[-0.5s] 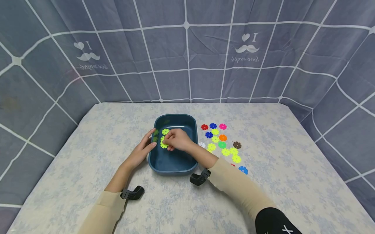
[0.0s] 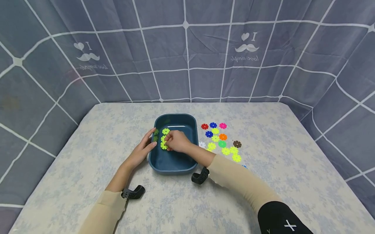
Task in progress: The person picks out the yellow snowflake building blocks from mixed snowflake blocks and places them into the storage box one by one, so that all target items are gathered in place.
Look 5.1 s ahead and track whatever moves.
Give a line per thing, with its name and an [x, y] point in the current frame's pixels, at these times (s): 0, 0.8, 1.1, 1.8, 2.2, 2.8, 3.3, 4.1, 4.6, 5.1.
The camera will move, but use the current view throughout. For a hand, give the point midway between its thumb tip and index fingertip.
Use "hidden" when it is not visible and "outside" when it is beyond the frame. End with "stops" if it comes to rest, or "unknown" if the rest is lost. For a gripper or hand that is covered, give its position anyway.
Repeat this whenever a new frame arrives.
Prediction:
right hand: [163, 144] [163, 146] [163, 145] [165, 142] [164, 138] [167, 135] [180, 135] [206, 140] [220, 143] [230, 144]

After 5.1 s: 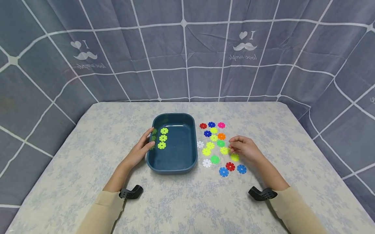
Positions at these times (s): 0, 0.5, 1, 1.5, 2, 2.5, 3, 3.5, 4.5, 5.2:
yellow snowflake block: [232, 149] [232, 149] [232, 149] [232, 149] [232, 149] [232, 148] [234, 145] [231, 143] [213, 140] [198, 139]
right hand: [228, 143] [235, 144] [233, 148] [232, 150] [232, 150] [232, 147] [234, 144] [231, 142] [212, 139] [198, 138]

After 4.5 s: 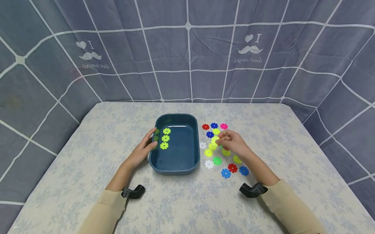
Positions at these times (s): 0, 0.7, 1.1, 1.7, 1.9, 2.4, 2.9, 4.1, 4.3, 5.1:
yellow snowflake block: [216, 141] [201, 140] [194, 140] [183, 141] [179, 141] [170, 144] [165, 146] [165, 154] stops
right hand: [215, 140] [201, 139] [193, 139] [183, 140] [178, 140] [169, 142] [164, 144] [162, 153] stops

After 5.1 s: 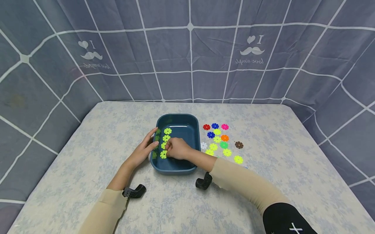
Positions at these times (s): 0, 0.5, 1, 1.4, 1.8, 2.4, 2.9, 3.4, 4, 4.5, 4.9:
right hand: [164, 153] [164, 153] [163, 149] [164, 145] [168, 145] [183, 145] [201, 147] [214, 148] [225, 153] [233, 153] [238, 152]

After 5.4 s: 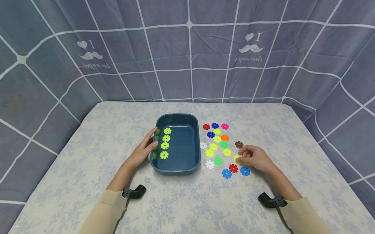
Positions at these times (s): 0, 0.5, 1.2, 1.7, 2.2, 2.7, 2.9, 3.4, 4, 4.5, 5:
yellow snowflake block: [238, 159] [238, 159] [239, 156] [240, 153] [238, 152] [232, 151] [227, 151] [213, 149] [198, 151] [186, 151] [171, 151]
right hand: [236, 157] [236, 159] [238, 155] [239, 151] [237, 150] [229, 149] [225, 149] [211, 148] [196, 149] [184, 148] [168, 149]

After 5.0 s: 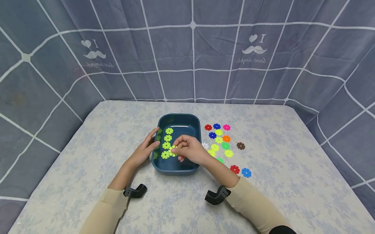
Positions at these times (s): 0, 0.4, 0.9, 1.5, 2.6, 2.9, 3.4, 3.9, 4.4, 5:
yellow snowflake block: [173, 151] [168, 153] [165, 161] [166, 164] stops
right hand: [170, 149] [164, 151] [162, 159] [163, 163] [160, 165] [160, 165] [160, 166] [160, 159] [173, 146] [189, 140]

